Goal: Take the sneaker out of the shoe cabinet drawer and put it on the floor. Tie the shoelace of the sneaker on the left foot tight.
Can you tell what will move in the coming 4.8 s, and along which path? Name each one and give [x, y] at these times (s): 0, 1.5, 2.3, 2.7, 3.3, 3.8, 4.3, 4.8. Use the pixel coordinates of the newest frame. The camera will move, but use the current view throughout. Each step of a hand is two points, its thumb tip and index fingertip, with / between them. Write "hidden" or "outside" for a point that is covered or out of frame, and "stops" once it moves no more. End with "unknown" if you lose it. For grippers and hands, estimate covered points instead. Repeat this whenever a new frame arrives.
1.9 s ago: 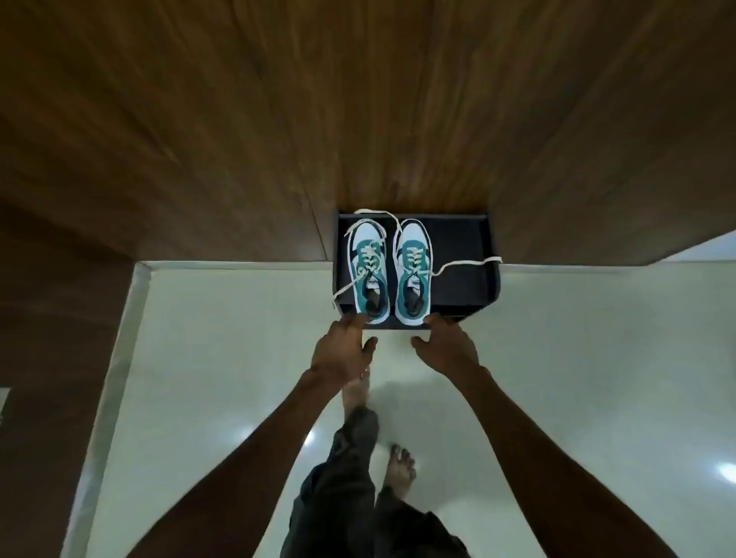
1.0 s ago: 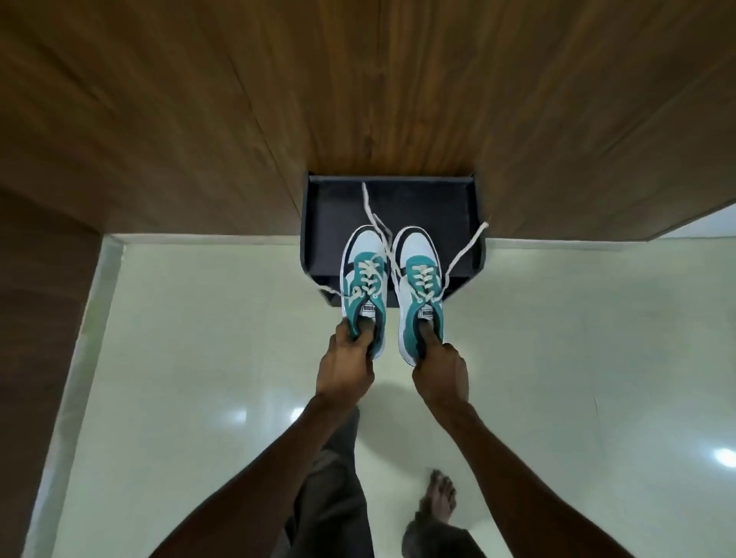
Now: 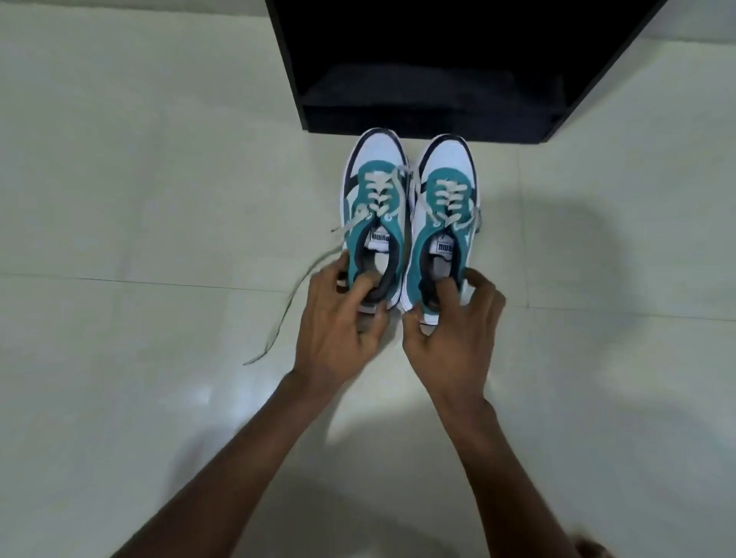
teal and white sneaker: [375, 219] [382, 243] [379, 261] stops
teal and white sneaker: [443, 225] [467, 480] stops
left hand: [385, 308]/[377, 268] [360, 137]/[330, 116] [365, 121]/[329, 96] [381, 132]/[383, 112] [388, 182]/[397, 171] [387, 179]/[387, 168] [366, 172]/[378, 195] [373, 168]/[372, 193]
right hand: [417, 307]/[435, 268] [425, 155]/[415, 153] [414, 132]/[408, 121] [384, 144]/[370, 151] [405, 140]/[404, 138] [403, 146]/[412, 143] [378, 191]/[436, 145] [384, 188]/[388, 169]

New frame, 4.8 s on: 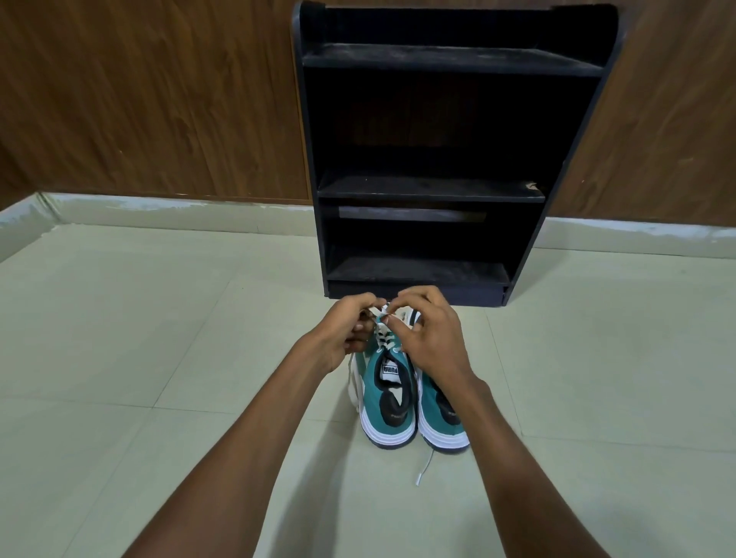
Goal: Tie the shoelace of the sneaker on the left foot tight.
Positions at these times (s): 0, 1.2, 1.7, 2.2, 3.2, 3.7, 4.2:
left hand: [379, 305]/[379, 318] [363, 348]/[369, 344] [345, 330]/[348, 336] [372, 347]/[367, 363] [355, 303]/[368, 331] [334, 315]/[347, 331] [330, 316]/[344, 331]
right hand: [387, 317]/[390, 305] [426, 340]/[436, 328] [428, 323]/[420, 322] [407, 348]/[405, 349] [401, 316]/[393, 325] [413, 321]/[407, 323] [420, 327]/[414, 327]

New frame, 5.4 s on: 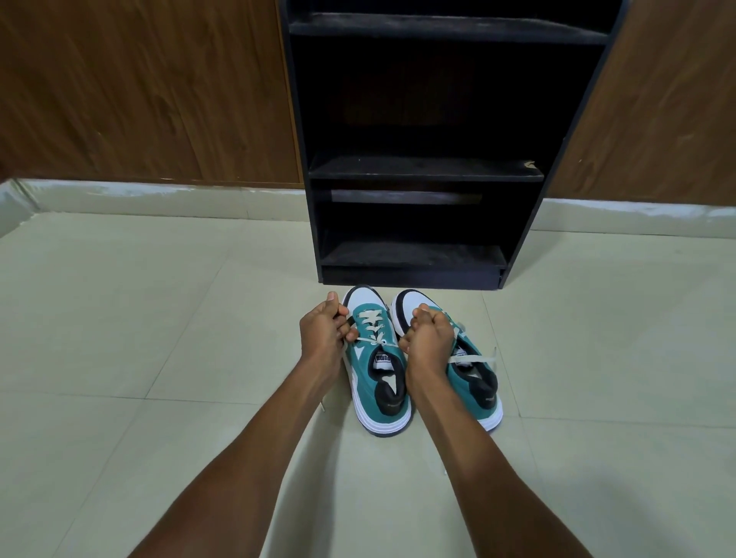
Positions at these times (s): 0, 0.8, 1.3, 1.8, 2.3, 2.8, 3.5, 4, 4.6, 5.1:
left hand: [336, 295]/[346, 316] [381, 292]/[370, 293] [379, 302]/[368, 292] [389, 314]/[373, 313] [374, 305]/[358, 312] [378, 315]/[362, 314] [384, 307]/[370, 315] [343, 304]/[341, 312] [335, 305]/[331, 318] [338, 306]/[356, 307]
right hand: [420, 314]/[412, 316] [401, 289]/[392, 284] [383, 305]/[382, 299] [389, 299]/[385, 310] [389, 299]/[392, 297] [372, 314]/[386, 326] [382, 323]/[385, 310] [436, 315]/[427, 329] [426, 292]/[420, 299] [411, 292]/[382, 303]

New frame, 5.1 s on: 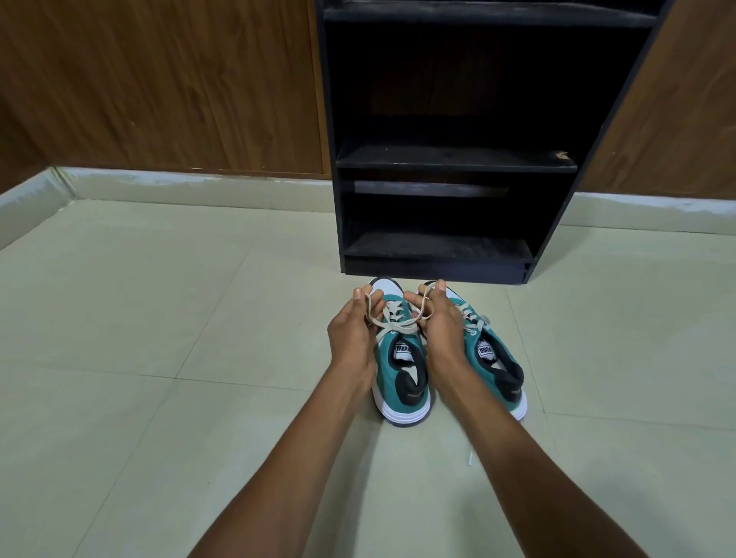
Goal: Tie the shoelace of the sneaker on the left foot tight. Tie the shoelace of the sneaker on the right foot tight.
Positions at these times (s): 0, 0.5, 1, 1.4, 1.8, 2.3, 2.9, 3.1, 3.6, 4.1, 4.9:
teal and white sneaker: [399, 351] [397, 353] [401, 349] [404, 344] [403, 344] [401, 347] [398, 350] [380, 355] stops
left hand: [364, 295]/[381, 296] [364, 312]/[375, 324] [347, 285]/[370, 299] [353, 298]/[368, 313] [364, 307]/[381, 329] [361, 318]/[379, 335] [386, 348]/[388, 337] [361, 338]/[362, 328] [422, 328]/[420, 322] [468, 325]/[458, 339] [464, 314]/[486, 305]
right hand: [437, 282]/[407, 293] [438, 295]/[424, 317] [442, 284]/[427, 292] [420, 272]/[407, 279] [415, 277]/[406, 284] [408, 269]/[401, 288] [418, 320]/[414, 316] [394, 336]/[390, 327] [491, 326]/[486, 318] [502, 324]/[502, 354] [520, 308]/[516, 296]

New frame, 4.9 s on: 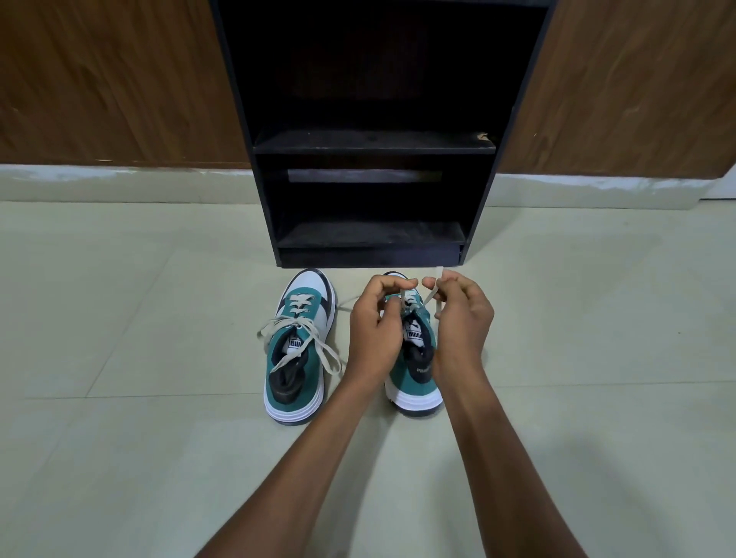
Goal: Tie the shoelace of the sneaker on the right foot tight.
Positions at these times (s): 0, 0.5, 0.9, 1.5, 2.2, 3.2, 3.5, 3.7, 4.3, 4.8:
teal and white sneaker: [413, 343] [406, 361] [399, 362] [410, 360] [408, 358] [405, 356] [395, 356] [394, 356] [409, 361] [406, 361]
left hand: [392, 300]/[410, 289] [399, 287]/[406, 271] [404, 286]/[427, 261] [415, 311]/[414, 301] [400, 307]/[406, 316] [394, 291]/[400, 306] [398, 291]/[405, 305] [398, 293]/[405, 301] [408, 305]/[412, 314] [378, 319]/[368, 343]
right hand: [444, 289]/[440, 279] [429, 289]/[429, 282] [421, 294]/[409, 302] [441, 284]/[431, 291] [406, 320]/[418, 309] [444, 270]/[451, 282] [442, 256]/[461, 273] [417, 287]/[447, 287] [414, 313]/[417, 309] [437, 341]/[445, 349]

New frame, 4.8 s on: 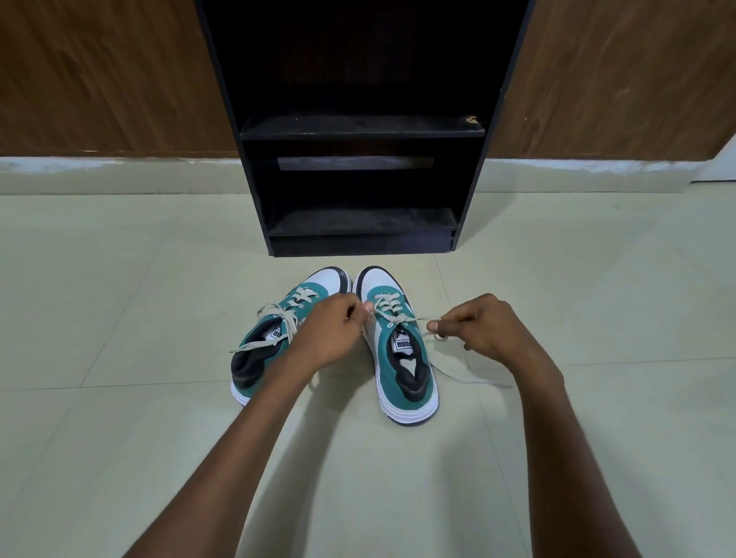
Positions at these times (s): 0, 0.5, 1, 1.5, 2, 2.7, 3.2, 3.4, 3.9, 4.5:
teal and white sneaker: [398, 344] [403, 344] [401, 340] [414, 340] [413, 344] [410, 345] [409, 344] [410, 345] stops
left hand: [369, 303]/[359, 327] [353, 285]/[369, 293] [354, 280]/[369, 285] [376, 284]/[397, 294] [369, 303]/[391, 315] [360, 308]/[377, 319] [382, 329]/[372, 331] [401, 334]/[391, 326] [387, 326]/[379, 344] [396, 282]/[403, 279]
right hand: [428, 324]/[436, 331] [448, 283]/[444, 289] [445, 289]/[447, 286] [446, 272]/[442, 270] [435, 281]/[430, 277] [439, 282]/[434, 278] [457, 307]/[471, 293] [444, 328]/[441, 310] [444, 313]/[454, 334] [443, 277]/[428, 270]

